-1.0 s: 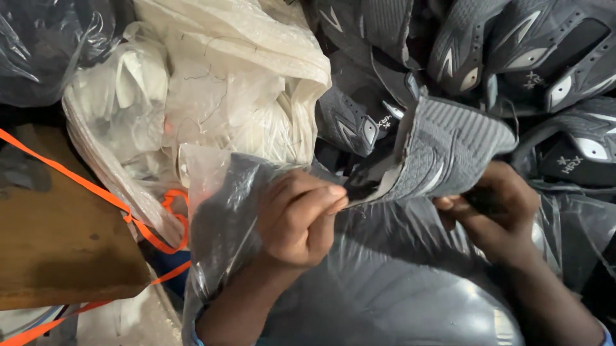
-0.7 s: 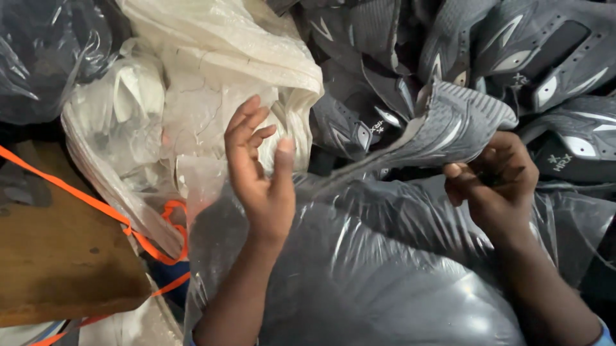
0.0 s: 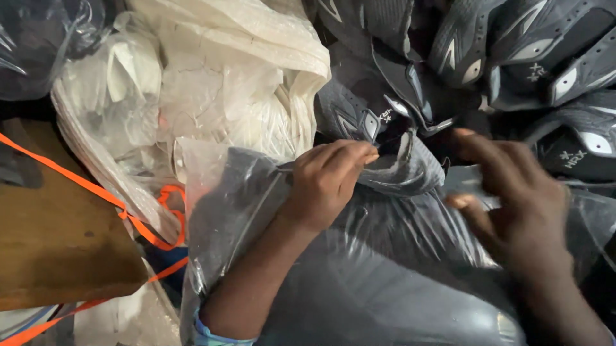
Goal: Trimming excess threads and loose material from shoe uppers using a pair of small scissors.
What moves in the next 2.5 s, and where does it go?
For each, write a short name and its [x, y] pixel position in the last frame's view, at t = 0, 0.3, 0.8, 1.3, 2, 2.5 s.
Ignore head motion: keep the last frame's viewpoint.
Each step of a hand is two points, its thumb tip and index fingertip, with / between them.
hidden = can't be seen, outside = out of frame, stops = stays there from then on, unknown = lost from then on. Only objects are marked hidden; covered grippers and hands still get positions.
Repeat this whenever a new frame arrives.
left hand: [363, 151]/[365, 144] [379, 159]/[379, 151] [393, 174]/[392, 166] [388, 168]/[385, 164] [380, 163]/[373, 162] [372, 165]/[368, 164]
right hand: [442, 188]/[462, 136] [402, 197]/[405, 163] [403, 191]/[416, 178] [402, 192]/[416, 174] [407, 187]/[419, 164] [406, 188]/[418, 177]

